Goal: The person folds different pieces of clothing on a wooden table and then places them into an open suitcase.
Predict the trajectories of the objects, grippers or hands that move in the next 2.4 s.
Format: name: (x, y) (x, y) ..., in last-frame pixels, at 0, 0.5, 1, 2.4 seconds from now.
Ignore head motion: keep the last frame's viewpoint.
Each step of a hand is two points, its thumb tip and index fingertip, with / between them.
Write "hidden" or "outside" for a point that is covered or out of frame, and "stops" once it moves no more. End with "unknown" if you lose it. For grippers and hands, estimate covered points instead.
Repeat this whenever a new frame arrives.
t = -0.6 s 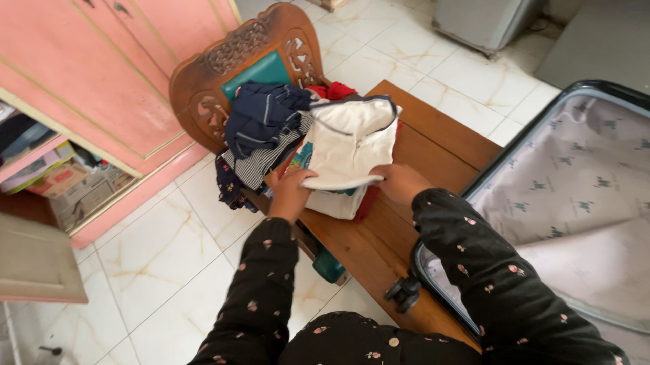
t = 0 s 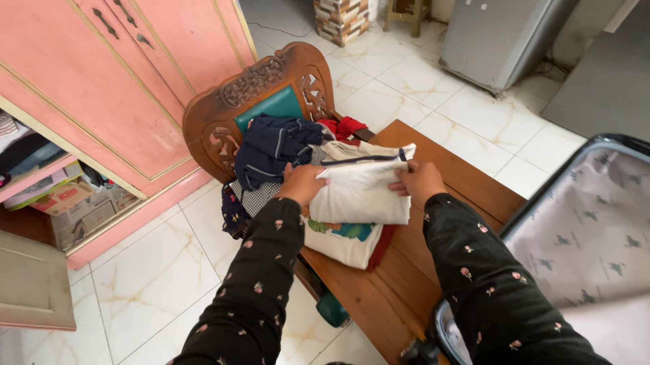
cream shirt with navy trim: (360, 189) (367, 183) (367, 176) outside
left hand: (328, 182)/(325, 179) (340, 181)/(320, 172) (338, 172)/(337, 162) outside
right hand: (396, 174)/(392, 170) (386, 184)/(414, 161) (405, 179)/(406, 178) outside

